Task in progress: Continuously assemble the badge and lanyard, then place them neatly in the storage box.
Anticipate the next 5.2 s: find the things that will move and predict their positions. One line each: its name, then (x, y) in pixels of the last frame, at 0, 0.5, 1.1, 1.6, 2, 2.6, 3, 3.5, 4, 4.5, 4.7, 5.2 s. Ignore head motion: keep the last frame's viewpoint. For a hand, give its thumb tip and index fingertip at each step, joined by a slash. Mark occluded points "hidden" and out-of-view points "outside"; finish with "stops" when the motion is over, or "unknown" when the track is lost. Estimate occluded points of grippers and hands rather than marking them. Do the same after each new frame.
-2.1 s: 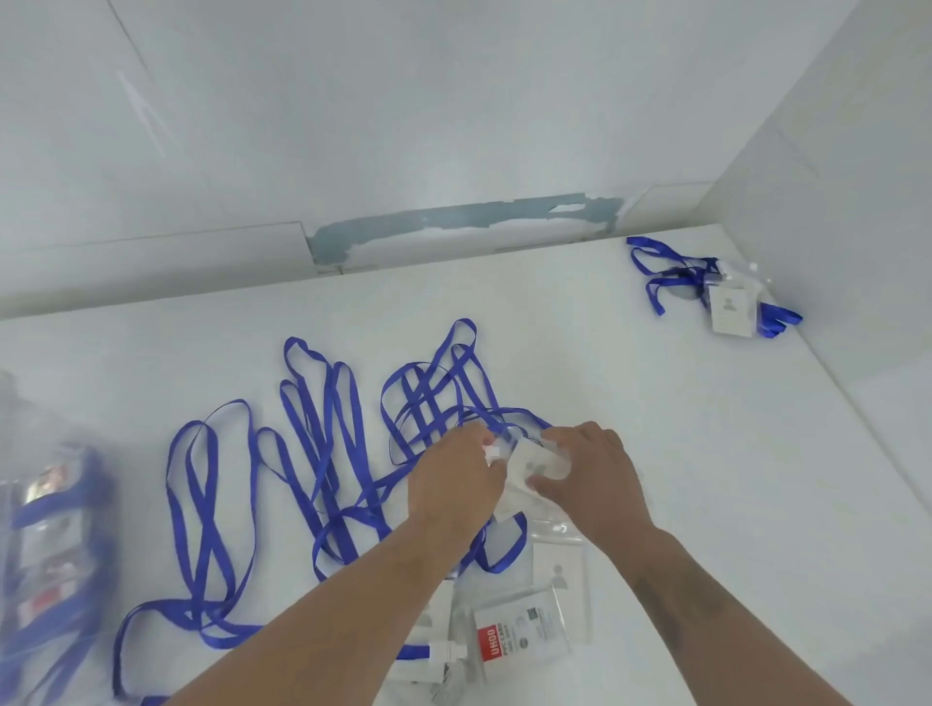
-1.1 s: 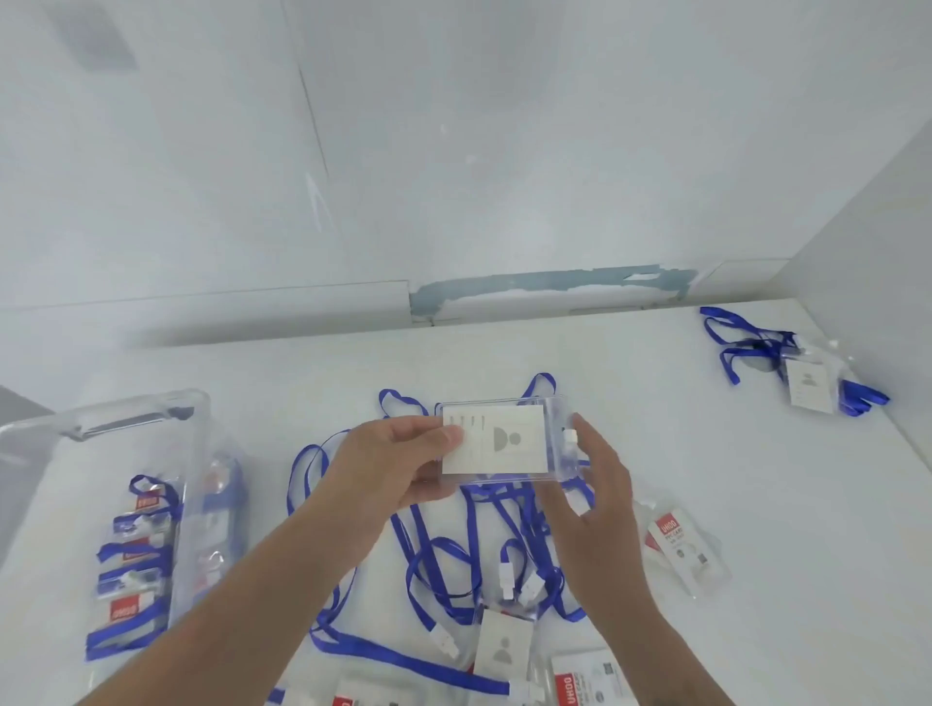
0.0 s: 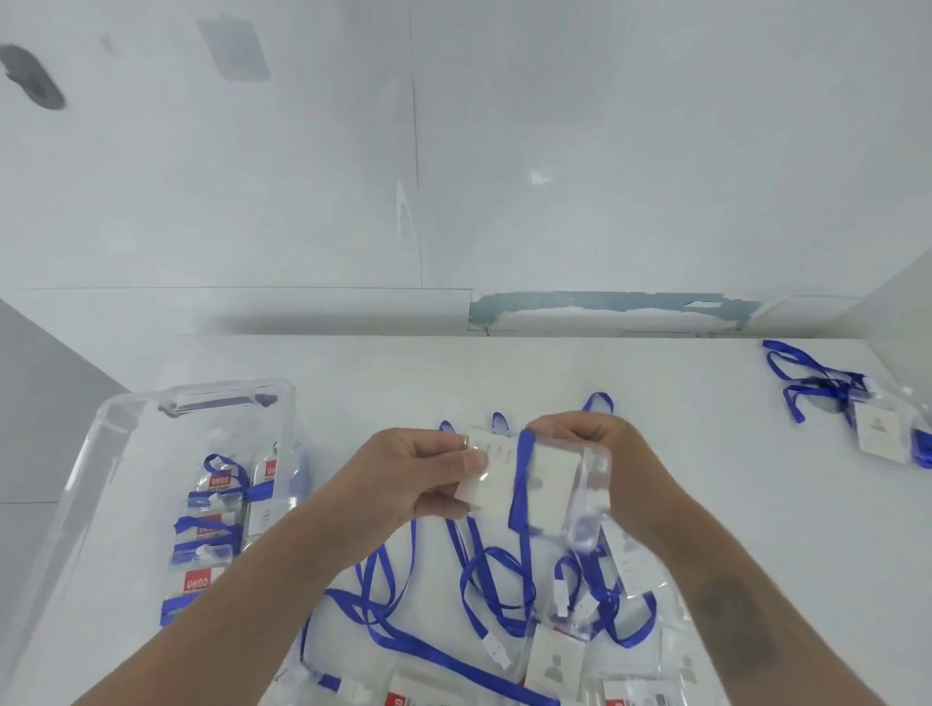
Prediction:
clear badge holder with blue lanyard: (533, 485) (481, 481) (460, 443) (493, 540) (442, 461) (303, 471) (244, 485) (251, 484) (236, 494) (239, 501) (235, 503) (222, 503)
left hand: (486, 461)/(498, 467) (462, 455)/(468, 464) (416, 433)/(417, 428) (437, 509)/(450, 517) (384, 462)/(390, 459) (202, 460)/(208, 450) (130, 488)/(138, 477) (143, 493)/(144, 485) (170, 517)/(160, 523) (172, 524)/(177, 522) (167, 520)/(171, 522) (158, 522)/(157, 527)
right hand: (536, 436)/(525, 445) (490, 486)/(483, 489) (453, 523)/(436, 528) (483, 480)/(486, 481) (476, 400)/(431, 417) (217, 431)/(224, 441) (134, 458)/(167, 425) (172, 481)/(197, 447) (197, 483)/(220, 454) (185, 491)/(222, 460) (189, 485)/(218, 457) (190, 461)/(234, 429)

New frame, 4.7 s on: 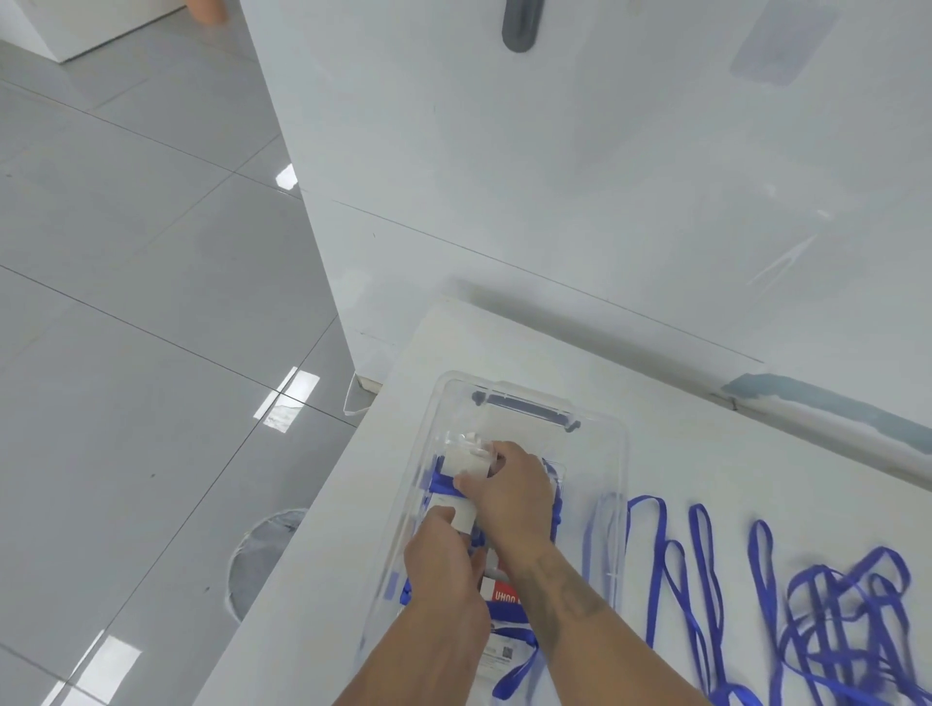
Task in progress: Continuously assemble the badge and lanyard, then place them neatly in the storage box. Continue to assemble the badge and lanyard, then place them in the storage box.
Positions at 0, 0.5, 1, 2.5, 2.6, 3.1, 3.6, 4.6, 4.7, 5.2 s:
clear badge holder with red logo and blue lanyard: outside outside outside outside outside (877, 650) outside (903, 700) outside (882, 605)
left hand: (454, 513)/(456, 517) (469, 525)/(467, 530) (651, 500)/(646, 469) outside outside (890, 699)/(867, 686) outside (888, 633)/(926, 638) (911, 661)/outside (872, 582)/(876, 573)
right hand: (458, 472)/(480, 449) (495, 465)/(522, 439) (800, 553)/(798, 514) outside outside outside/(898, 636) outside outside outside (902, 682)/outside

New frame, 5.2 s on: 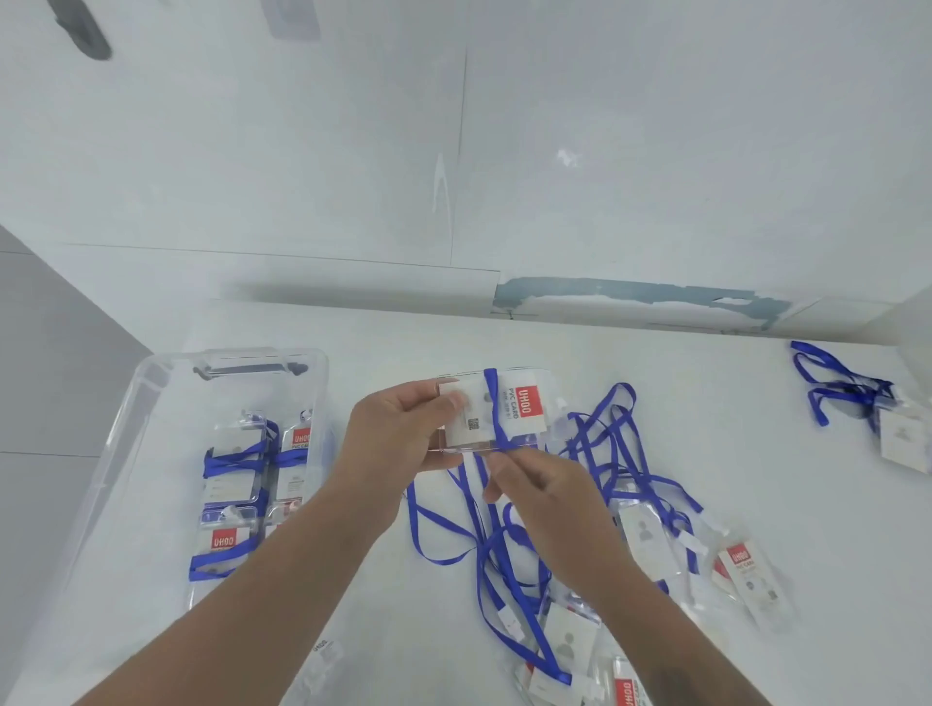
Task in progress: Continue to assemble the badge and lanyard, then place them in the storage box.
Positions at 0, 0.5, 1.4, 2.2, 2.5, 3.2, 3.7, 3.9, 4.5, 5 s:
clear badge holder with red logo and blue lanyard: (498, 409) (519, 500) (508, 529) (431, 455) (376, 489) (240, 435) (289, 441) (290, 447) (274, 437) (280, 469)
left hand: (461, 392)/(468, 385) (485, 448)/(499, 447) (474, 473)/(488, 471) (396, 424)/(411, 410) (343, 464)/(343, 451) (214, 418)/(214, 420) (271, 431)/(274, 435) (263, 446)/(269, 459) (259, 414)/(252, 409) (264, 354)/(269, 344)
right hand: (494, 454)/(483, 490) (521, 426)/(523, 425) (506, 466)/(514, 463) (436, 416)/(447, 438) (355, 449)/(386, 461) (212, 469)/(218, 469) (251, 443)/(267, 460) (250, 442)/(268, 459) (232, 438)/(244, 458) (383, 374)/(367, 359)

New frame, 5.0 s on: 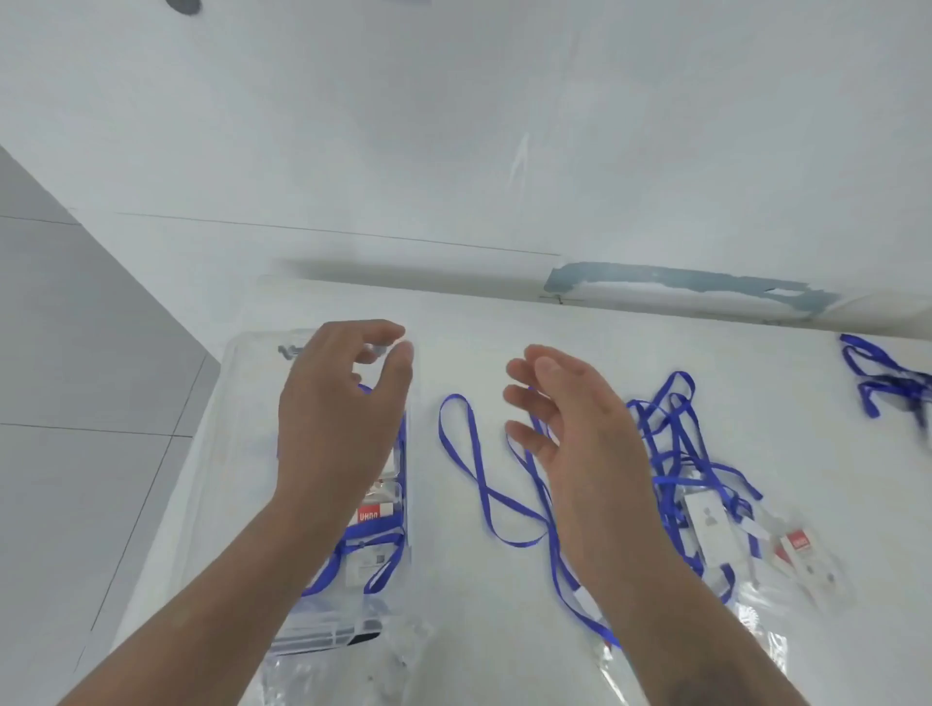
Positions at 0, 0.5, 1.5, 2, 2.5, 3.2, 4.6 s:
clear badge holder with blue lanyard: (714, 527) (714, 526) (715, 524) (722, 520) (712, 426) (671, 344) (644, 372)
left hand: (400, 342)/(404, 331) (605, 434)/(603, 407) (709, 499)/(695, 472) (729, 519)/(720, 476) (716, 419)/(712, 400) (656, 328)/(657, 322) (634, 365)/(633, 358)
right hand: (537, 366)/(520, 350) (733, 453)/(724, 431) (726, 517)/(739, 501) (755, 521)/(739, 528) (769, 455)/(765, 464) (735, 448)/(737, 411) (645, 446)/(650, 483)

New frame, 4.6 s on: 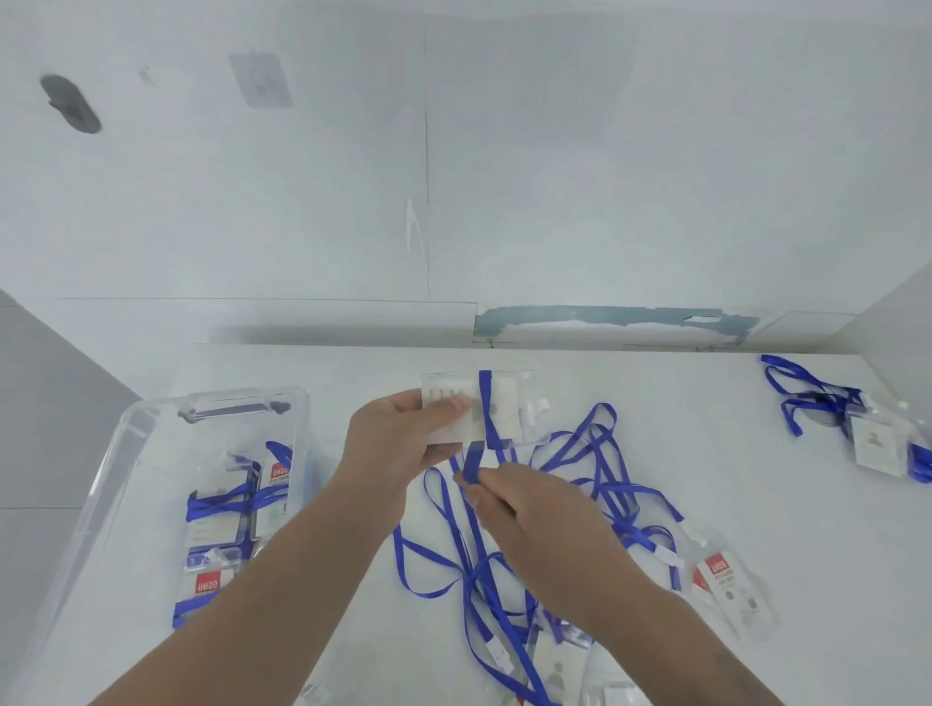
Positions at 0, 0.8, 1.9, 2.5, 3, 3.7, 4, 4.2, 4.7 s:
clear badge holder with blue lanyard: (478, 408) (458, 400) (473, 436) (431, 410) (457, 488) (406, 436) (353, 466) (305, 477) (179, 445)
left hand: (468, 401)/(468, 395) (448, 389)/(448, 385) (443, 421)/(464, 420) (416, 391)/(408, 388) (442, 467)/(448, 455) (385, 428)/(396, 420) (318, 431)/(325, 412) (295, 445)/(291, 442) (155, 416)/(158, 419)
right hand: (465, 478)/(484, 515) (480, 454)/(476, 479) (464, 475)/(479, 475) (454, 478)/(463, 502) (468, 439)/(469, 424) (432, 394)/(405, 398) (362, 416)/(354, 439) (299, 429)/(304, 449) (181, 410)/(203, 400)

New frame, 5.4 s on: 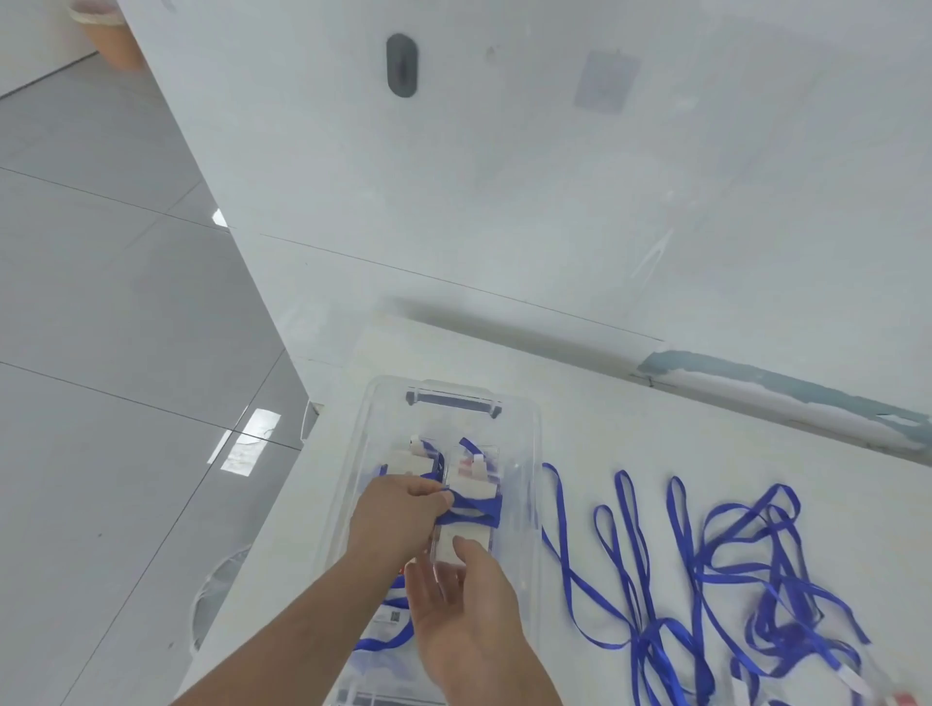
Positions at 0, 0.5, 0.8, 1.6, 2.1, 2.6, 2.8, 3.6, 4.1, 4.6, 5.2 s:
clear badge holder with blue lanyard: (467, 512) (466, 540) (467, 542) (473, 556) (473, 556) (473, 556) hidden hidden hidden hidden hidden
clear badge holder with red logo and blue lanyard: outside outside outside outside outside outside outside outside (925, 620) (913, 536) (897, 588)
left hand: (452, 489)/(455, 487) (443, 510)/(438, 526) (445, 510)/(430, 528) (447, 452)/(444, 462) (552, 461)/(560, 469) (768, 588)/(771, 592) (829, 624)/(833, 630) (897, 678)/(883, 665) (929, 629)/(925, 615) (902, 534)/(905, 534) (902, 587)/(884, 586)
right hand: (439, 537)/(435, 540) (451, 528)/(452, 541) (456, 531)/(454, 553) (507, 529)/(492, 542) (717, 587)/(712, 582) outside outside outside/(930, 676) outside (889, 591)/(875, 626) (888, 542)/(920, 562)

